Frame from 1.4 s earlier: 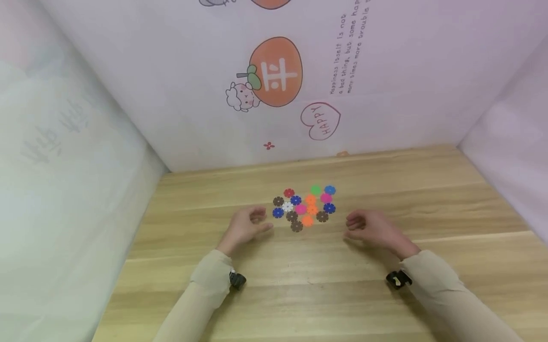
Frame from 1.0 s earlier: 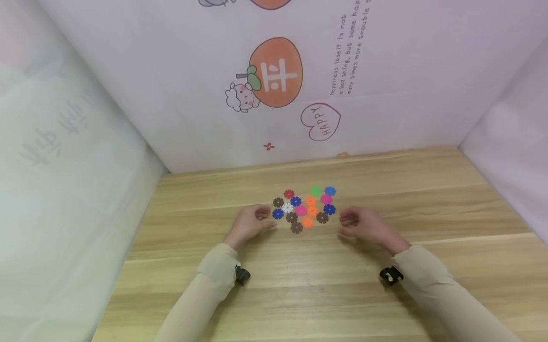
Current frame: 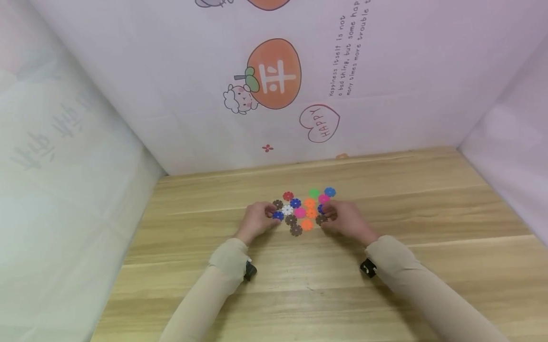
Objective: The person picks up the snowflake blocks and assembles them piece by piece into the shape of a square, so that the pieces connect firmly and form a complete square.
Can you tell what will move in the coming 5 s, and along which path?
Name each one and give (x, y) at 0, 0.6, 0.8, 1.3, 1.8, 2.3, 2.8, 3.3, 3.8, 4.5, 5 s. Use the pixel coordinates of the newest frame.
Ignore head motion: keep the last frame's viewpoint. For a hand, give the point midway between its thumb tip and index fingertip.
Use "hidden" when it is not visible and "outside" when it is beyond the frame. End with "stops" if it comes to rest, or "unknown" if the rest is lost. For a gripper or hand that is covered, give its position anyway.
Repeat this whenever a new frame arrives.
dark blue snowflake block: (278, 216) (279, 218) (278, 219) (276, 223) (279, 225) (283, 227) (287, 231) (289, 232) (292, 234) (280, 226) (275, 226)
brown snowflake block: (321, 219) (320, 220) (320, 221) (322, 226) (313, 223) (299, 227) (297, 233) (298, 234) (298, 233) (288, 225) (284, 225)
left hand: (284, 216) (284, 218) (283, 219) (282, 223) (284, 223) (287, 223) (290, 229) (291, 229) (293, 230) (286, 223) (281, 224)
right hand: (328, 219) (326, 221) (326, 222) (326, 229) (319, 225) (306, 229) (304, 234) (307, 236) (306, 235) (321, 231) (317, 223)

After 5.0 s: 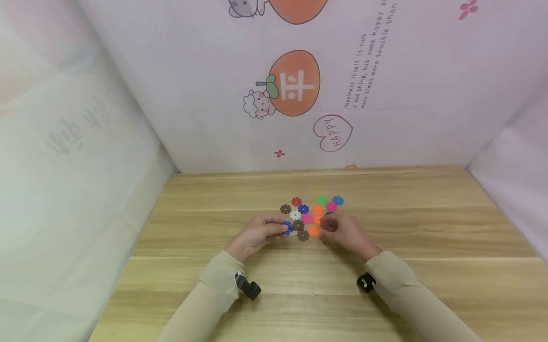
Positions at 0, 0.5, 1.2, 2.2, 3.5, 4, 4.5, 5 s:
orange snowflake block: (314, 230) (314, 230) (322, 233) (312, 231) (304, 225) (301, 223) stops
right hand: (326, 228) (318, 229) (324, 236) (320, 230) (318, 230) (315, 230) (309, 236) (317, 234)

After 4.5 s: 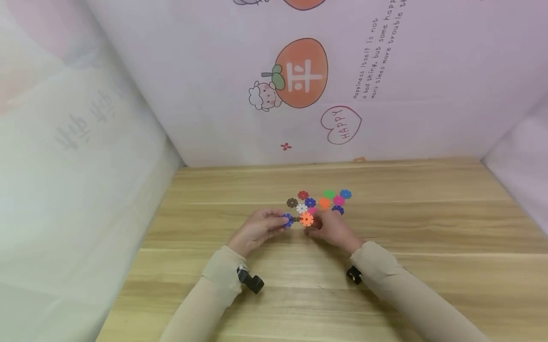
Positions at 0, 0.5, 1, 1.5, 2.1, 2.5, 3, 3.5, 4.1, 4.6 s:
dark blue snowflake block: (288, 220) (286, 221) (287, 222) (286, 222) (288, 223) (291, 231) (291, 248) (290, 260) (299, 263) (299, 258)
brown snowflake block: (297, 219) (295, 219) (295, 221) (295, 222) (297, 223) (300, 228) (298, 242) (297, 252) (300, 253) (299, 248)
orange snowflake block: (307, 219) (306, 219) (306, 221) (305, 222) (307, 224) (310, 226) (307, 238) (304, 244) (302, 243) (300, 238)
brown snowflake block: (309, 230) (317, 227) (317, 223) (315, 224) (316, 225) (318, 224) (312, 230) (309, 235) (305, 231) (302, 228)
left hand: (292, 219) (291, 219) (292, 220) (292, 221) (292, 223) (297, 229) (304, 230) (315, 235) (311, 231) (306, 227)
right hand: (315, 232) (324, 229) (323, 225) (321, 226) (319, 228) (322, 227) (319, 234) (314, 237) (332, 225) (347, 212)

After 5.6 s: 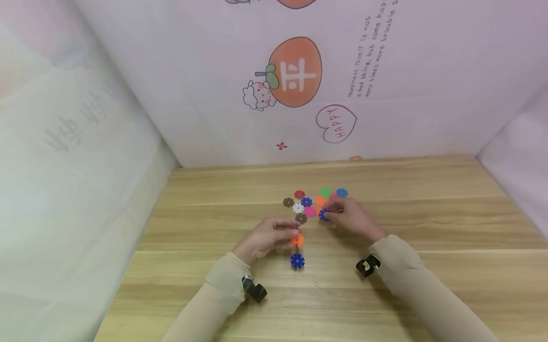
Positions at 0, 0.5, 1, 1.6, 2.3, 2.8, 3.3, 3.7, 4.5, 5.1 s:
brown snowflake block: (297, 251) (301, 252) (300, 255) (301, 258) (298, 256) (294, 260) stops
brown snowflake block: (300, 229) (303, 231) hidden hidden hidden (295, 241) stops
dark blue snowflake block: (324, 215) (309, 217) (305, 221) (304, 227) (300, 228) (296, 230) (294, 229) stops
left hand: (304, 229) (308, 231) (309, 234) (312, 238) (309, 238) (301, 230) (297, 228) stops
right hand: (329, 213) (313, 215) (309, 219) (308, 225) (306, 225) (304, 226) (318, 223) (312, 216) (303, 217) (308, 223)

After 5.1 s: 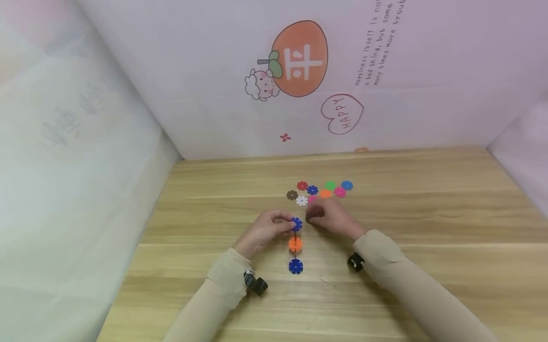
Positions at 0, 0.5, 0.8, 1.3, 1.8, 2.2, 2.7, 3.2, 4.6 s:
brown snowflake block: (309, 218) (308, 222) (308, 224) (306, 227) (306, 228) (306, 229) (307, 228) (304, 226) (305, 224)
orange snowflake block: hidden (327, 203) (327, 203) (327, 203) (327, 203) (327, 203) (327, 203) (327, 203) (324, 217)
right hand: (313, 218) (314, 225) (313, 228) (313, 229) (312, 231) (309, 232) (318, 229) (338, 208) (329, 219)

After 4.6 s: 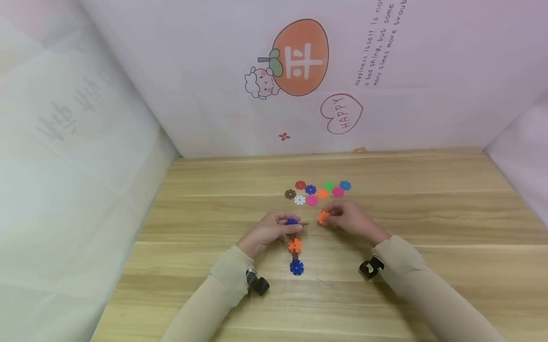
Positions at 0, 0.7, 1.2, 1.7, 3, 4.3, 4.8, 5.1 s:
orange snowflake block: (323, 217) (317, 224) (314, 227) (311, 229) (311, 226) stops
pink snowflake block: (338, 192) (338, 192) (338, 192) (338, 192) (338, 192) (330, 205) (326, 220) (324, 222)
right hand: (327, 218) (321, 223) (318, 225) (315, 228) (348, 192) (333, 209) (330, 225) (329, 228)

